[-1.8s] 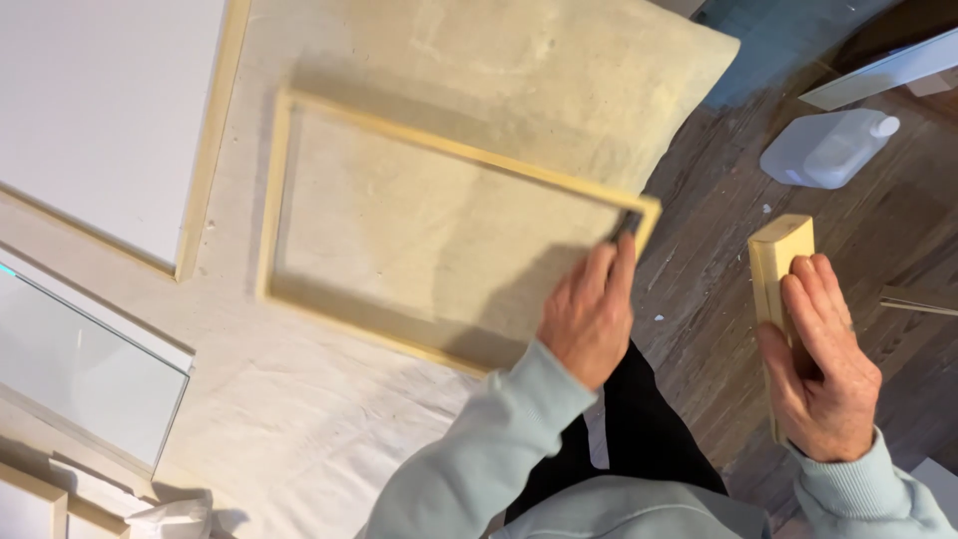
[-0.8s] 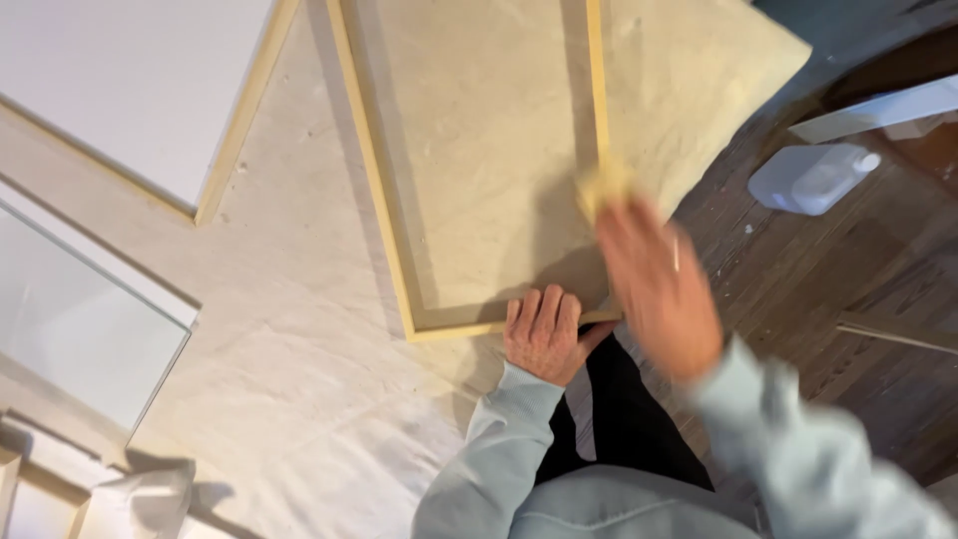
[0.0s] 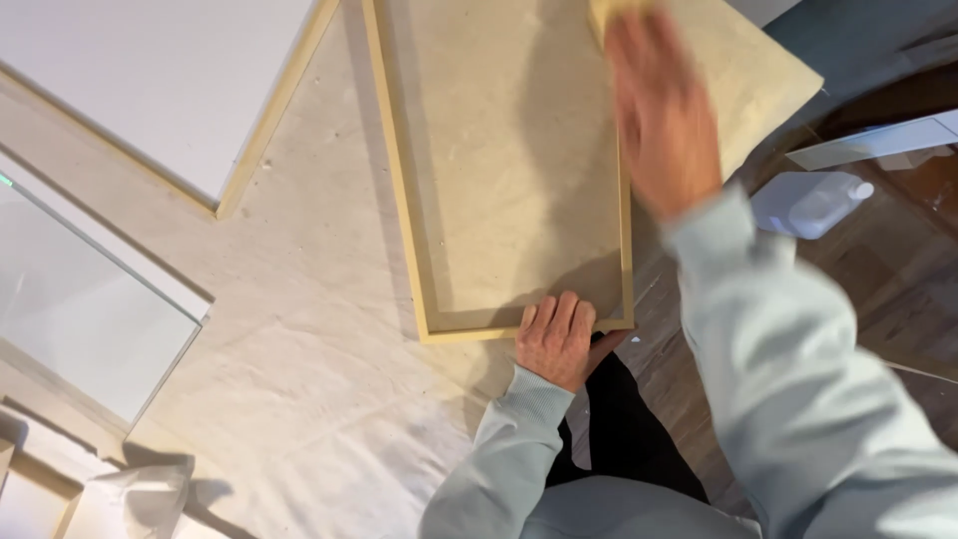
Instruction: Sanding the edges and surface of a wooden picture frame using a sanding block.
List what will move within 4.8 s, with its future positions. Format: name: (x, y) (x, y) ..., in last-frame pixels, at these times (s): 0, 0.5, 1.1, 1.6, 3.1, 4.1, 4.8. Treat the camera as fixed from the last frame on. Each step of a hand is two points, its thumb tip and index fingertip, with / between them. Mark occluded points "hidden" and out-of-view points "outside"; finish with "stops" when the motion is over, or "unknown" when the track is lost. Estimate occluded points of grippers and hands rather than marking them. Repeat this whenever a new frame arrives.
yellow wooden sanding block: (641, 87) (653, 65) (646, 61) (643, 104) (645, 251) (644, 248) (629, 88)
left hand: (637, 315)/(582, 333) (638, 323)/(585, 330) (625, 313)/(585, 311) (627, 316)/(584, 316) (634, 326)/(579, 326) (627, 319)/(578, 322) (626, 335)/(575, 337)
right hand: (626, 84)/(606, 30) (634, 61)/(615, 2) (619, 50)/outside (624, 122)/(605, 52) (617, 256)/(603, 207) (618, 252)/(608, 199) (601, 84)/(583, 21)

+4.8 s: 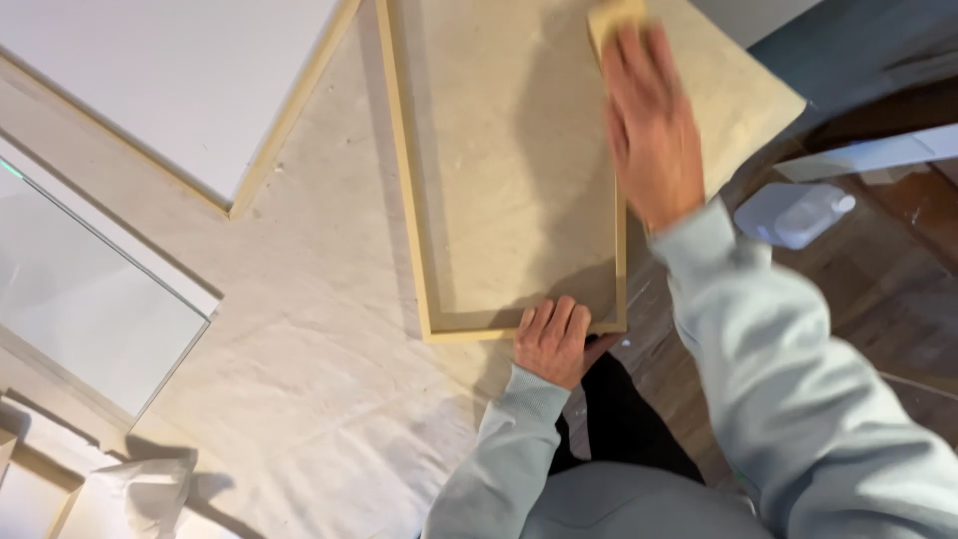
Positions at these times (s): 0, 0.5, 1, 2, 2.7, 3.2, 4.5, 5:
empty rectangular wooden picture frame: (509, 150) (506, 143) (506, 146) (509, 156) (501, 172) (504, 162) (503, 160) (501, 170)
yellow wooden sanding block: (636, 102) (633, 69) (638, 77) (633, 101) (630, 195) (632, 238) (648, 93) (638, 119)
left hand: (626, 330)/(577, 332) (624, 322)/(579, 324) (622, 318)/(580, 318) (615, 330)/(580, 325) (621, 349)/(576, 346) (628, 337)/(576, 338) (616, 335)/(578, 332) (620, 341)/(573, 344)
right hand: (611, 97)/(597, 40) (601, 61)/outside (622, 78)/(604, 15) (611, 90)/(598, 29) (609, 199)/(592, 146) (608, 236)/(595, 184) (613, 80)/(613, 69) (599, 114)/(581, 56)

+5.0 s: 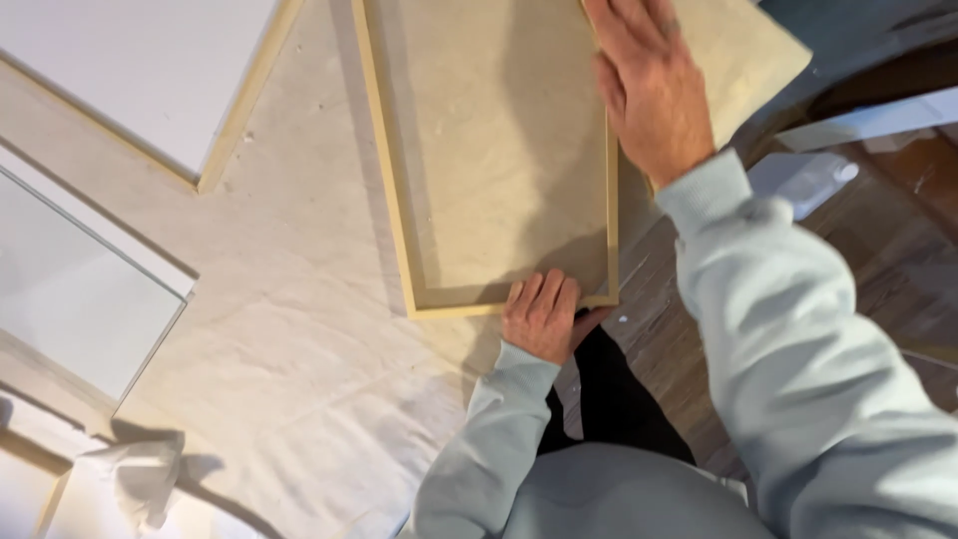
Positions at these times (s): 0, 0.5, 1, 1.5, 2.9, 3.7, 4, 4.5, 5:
yellow wooden sanding block: (641, 60) (641, 57) (633, 67) (629, 112) (621, 169) (618, 47) (621, 120) (617, 44) (648, 44)
left hand: (617, 300)/(568, 305) (608, 300)/(572, 295) (607, 307)/(568, 303) (606, 308)/(570, 294) (606, 308)/(566, 310) (598, 307)/(561, 301) (606, 307)/(569, 304) (601, 301)/(563, 297) (595, 308)/(556, 310)
right hand: (598, 57)/outside (607, 51)/outside (620, 63)/outside (604, 111)/(604, 25) (594, 156)/(599, 78) (587, 27)/outside (601, 118)/(590, 34) (586, 24)/outside (610, 5)/(619, 2)

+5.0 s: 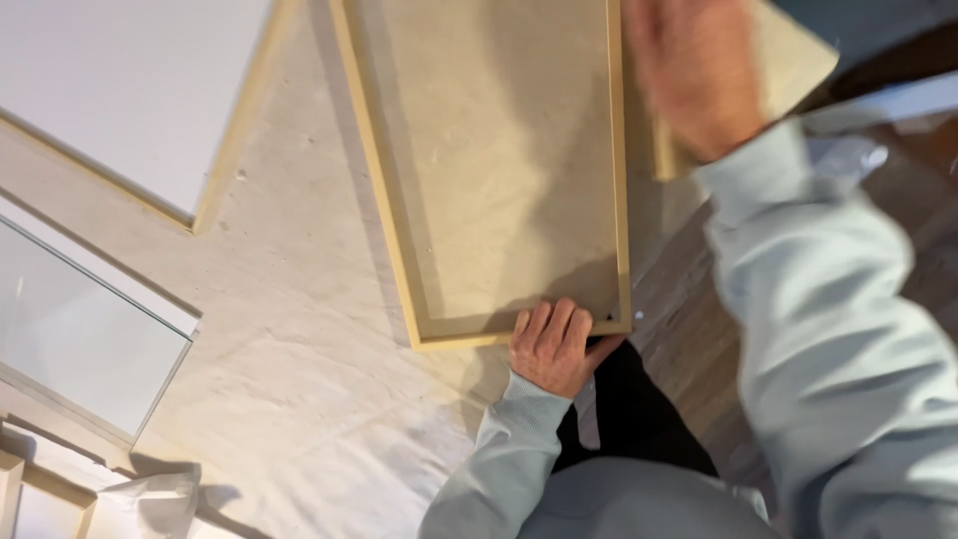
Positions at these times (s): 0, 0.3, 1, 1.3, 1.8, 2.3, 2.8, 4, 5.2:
empty rectangular wooden picture frame: (494, 135) (492, 90) (562, 137) (558, 151) (538, 154) (534, 153) (512, 150) (505, 162) (491, 160)
yellow wooden sanding block: (677, 45) (856, 223) (879, 309) (888, 280) (797, 250) (772, 112) (765, 193) (746, 185) (738, 176)
left hand: (623, 325)/(581, 329) (603, 352)/(590, 307) (674, 176)/(683, 109) (607, 293)/(632, 249) (730, 280)/(689, 260) (741, 277)/(662, 271) (709, 259)/(645, 264) (718, 277)/(642, 276) (697, 259)/(632, 268)
right hand: (633, 4)/(643, 0) (834, 222)/(883, 149) (842, 312)/(898, 248) (840, 282)/(884, 214) (754, 253)/(764, 199) (740, 117)/(736, 61) (729, 212)/(722, 159) (721, 193)/(696, 149) (710, 202)/(692, 153)

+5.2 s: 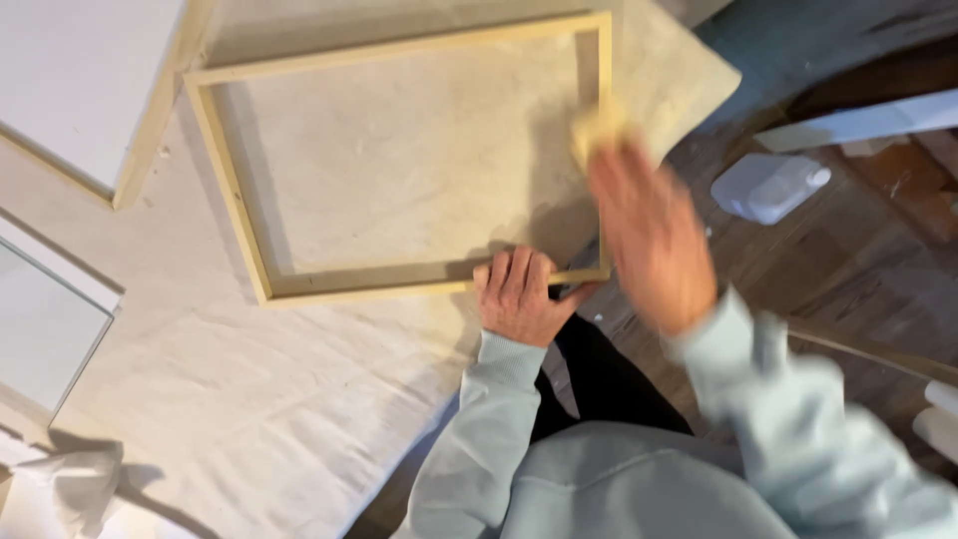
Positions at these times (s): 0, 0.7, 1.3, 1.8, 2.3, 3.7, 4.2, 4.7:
empty rectangular wooden picture frame: (416, 165) (434, 188) (400, 194) (384, 205) (479, 251) (489, 220) (481, 230) (525, 227)
yellow wooden sanding block: (632, 198) (787, 346) (816, 399) (606, 324) (513, 212) (580, 220) (562, 200) (639, 130)
left hand: (605, 272)/(546, 277) (387, 343)/(392, 358) (310, 315)/(320, 312) (344, 340)/(312, 352) (372, 343)/(357, 329) (370, 394)/(350, 340) (441, 396)/(391, 324) (416, 384)/(397, 329)
right hand: (610, 219)/(591, 173) (798, 329)/(826, 279) (831, 346)/(775, 303) (579, 330)/(580, 262) (496, 290)/(498, 290) (545, 229)/(558, 227) (543, 233)/(540, 211) (617, 174)/(603, 147)

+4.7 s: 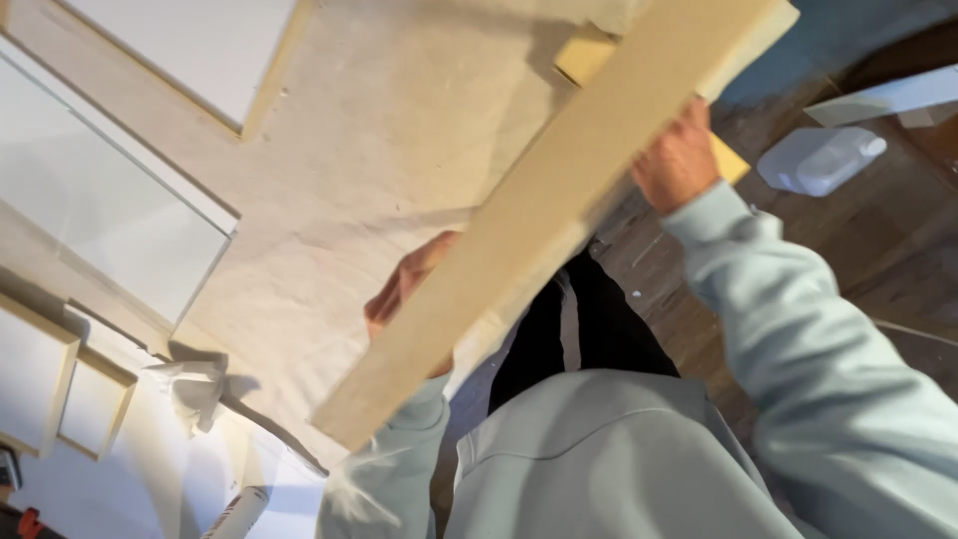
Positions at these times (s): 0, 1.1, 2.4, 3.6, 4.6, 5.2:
empty rectangular wooden picture frame: (554, 172) (382, 54) (363, 80) (451, 183) (359, 117) (350, 50)
yellow wooden sanding block: (653, 105) (648, 113) (601, 146) (569, 184) (627, 161) (700, 262)
left hand: (470, 294)/(454, 254) (353, 168)/(346, 156) (356, 165)/(341, 157) (382, 185)/(351, 163) (393, 211)/(359, 191) (486, 251)/(464, 225)
right hand: (634, 144)/(622, 120) (627, 131)/(595, 99) (591, 161)/(549, 129) (568, 209)/(540, 189) (618, 187)/(594, 160) (679, 296)/(681, 266)

